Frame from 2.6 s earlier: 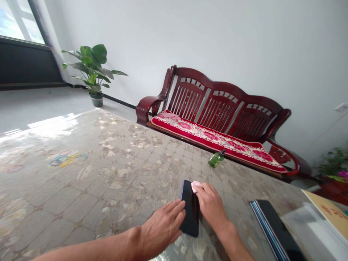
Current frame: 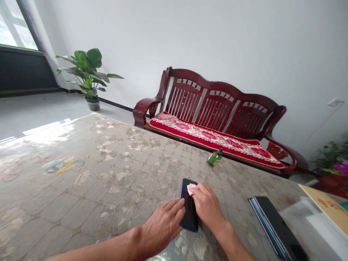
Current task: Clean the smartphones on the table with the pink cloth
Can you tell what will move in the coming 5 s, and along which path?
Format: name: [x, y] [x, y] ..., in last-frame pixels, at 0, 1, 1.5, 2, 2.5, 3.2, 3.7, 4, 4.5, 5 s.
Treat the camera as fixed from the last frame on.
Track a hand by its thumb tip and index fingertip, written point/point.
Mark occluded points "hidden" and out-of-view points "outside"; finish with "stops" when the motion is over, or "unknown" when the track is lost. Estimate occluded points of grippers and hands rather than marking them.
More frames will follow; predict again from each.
small pink cloth: [191, 189] [188, 178] [189, 174] [189, 171] [185, 167] [182, 176] [185, 173] [186, 169] [186, 173] [185, 173]
left hand: [181, 225]/[186, 213] [176, 201]/[182, 193] stops
right hand: [194, 193]/[188, 192] [191, 180]/[186, 180] [192, 176]/[187, 176] [191, 174]/[186, 173] [185, 168]/[180, 168] [185, 177]/[180, 180] [187, 174]/[183, 177] [189, 171]/[184, 174] [189, 175]/[184, 177] [188, 174]/[182, 177]

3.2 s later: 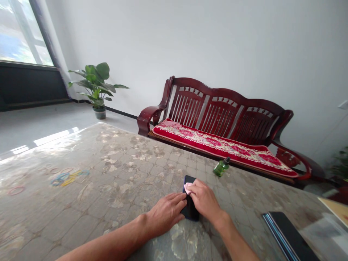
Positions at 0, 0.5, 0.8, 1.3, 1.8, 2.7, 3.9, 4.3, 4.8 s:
small pink cloth: [188, 188] [191, 185] [192, 180] [192, 184] [191, 184] [182, 184] [186, 179] [189, 179] [194, 177]
right hand: [191, 189]/[186, 192] [194, 186]/[189, 189] [195, 182]/[189, 185] [196, 187]/[190, 189] [194, 186]/[188, 189] [187, 185]/[181, 188] [188, 182]/[183, 185] [191, 182]/[186, 185] [196, 178]/[191, 180]

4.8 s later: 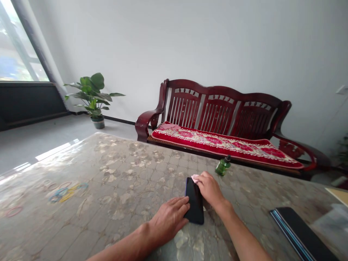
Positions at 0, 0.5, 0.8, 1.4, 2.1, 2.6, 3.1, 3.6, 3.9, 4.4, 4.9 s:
small pink cloth: [195, 178] [201, 189] [208, 187] [212, 183] [211, 189] [187, 190] [192, 193] [201, 196] [207, 198] [209, 199] [202, 194]
left hand: [186, 221]/[191, 211] [184, 221]/[190, 209] [178, 216]/[198, 195] [188, 213]/[197, 189] [178, 209]/[182, 189] [178, 206]/[181, 189] stops
right hand: [198, 179]/[193, 182] [204, 192]/[200, 189] [210, 190]/[207, 187] [216, 187]/[216, 185] [214, 192]/[210, 188] [192, 193]/[186, 192] [196, 197]/[190, 195] [205, 200]/[197, 196] [212, 200]/[204, 199] [212, 202]/[205, 200] [207, 198]/[199, 194]

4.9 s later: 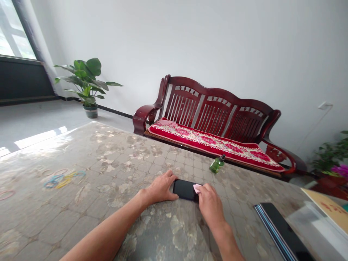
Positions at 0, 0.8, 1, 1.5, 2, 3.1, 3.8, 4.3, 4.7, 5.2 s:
small pink cloth: [197, 188] [200, 184] [183, 183] [201, 184] [200, 183] [200, 185] [191, 183] [205, 189] [197, 191] [192, 191]
right hand: [201, 192]/[194, 188] [203, 186]/[197, 182] [186, 187]/[181, 186] [205, 189]/[198, 186] [206, 187]/[198, 187] [204, 187]/[197, 185] [195, 185]/[188, 184] [209, 192]/[201, 188] [201, 195]/[194, 193] [197, 195]/[189, 192]

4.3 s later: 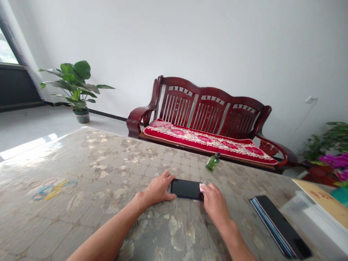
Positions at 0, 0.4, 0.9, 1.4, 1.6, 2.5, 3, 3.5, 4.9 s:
blue-purple smartphone: [187, 190] [187, 189] [187, 190] [188, 188] [190, 189] [192, 186] [190, 182] [187, 181] [188, 179]
small pink cloth: [202, 188] [195, 190] [190, 190] [200, 181] [202, 181] [207, 177] [185, 179] [196, 174] [206, 172]
left hand: [174, 196]/[175, 182] [174, 196]/[175, 182] [173, 195]/[175, 183] [176, 198]/[183, 183] [177, 194]/[184, 183] [178, 191]/[183, 187] [180, 185]/[180, 187] [177, 181]/[178, 182] [200, 178]/[198, 178]
right hand: [206, 191]/[199, 187] [199, 194]/[192, 192] [195, 194]/[187, 192] [204, 186]/[199, 181] [205, 183]/[201, 181] [211, 180]/[207, 176] [188, 183]/[183, 178] [198, 178]/[192, 172] [211, 177]/[206, 170]

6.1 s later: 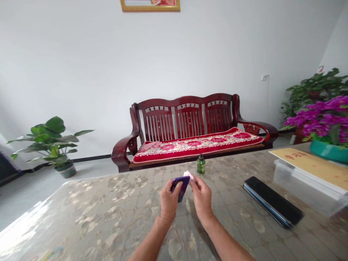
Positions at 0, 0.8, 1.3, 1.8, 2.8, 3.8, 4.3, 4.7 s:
blue-purple smartphone: [181, 187] [174, 194] [177, 197] [178, 198] [180, 197] [180, 190] [175, 192] [178, 192]
small pink cloth: [188, 176] [175, 187] [177, 191] [185, 185] [190, 182] [186, 177] [182, 179] [192, 179]
left hand: [179, 182]/[179, 183] [174, 194]/[175, 192] [171, 201]/[172, 200] [170, 201]/[171, 201] [171, 201]/[172, 201] [176, 191]/[178, 193] [171, 194]/[172, 193] [174, 191]/[175, 193]
right hand: [191, 178]/[189, 173] [182, 190]/[174, 184] [180, 195]/[173, 189] [187, 191]/[179, 183] [195, 184]/[188, 180] [193, 180]/[186, 174] [190, 183]/[182, 177] [197, 180]/[194, 176]

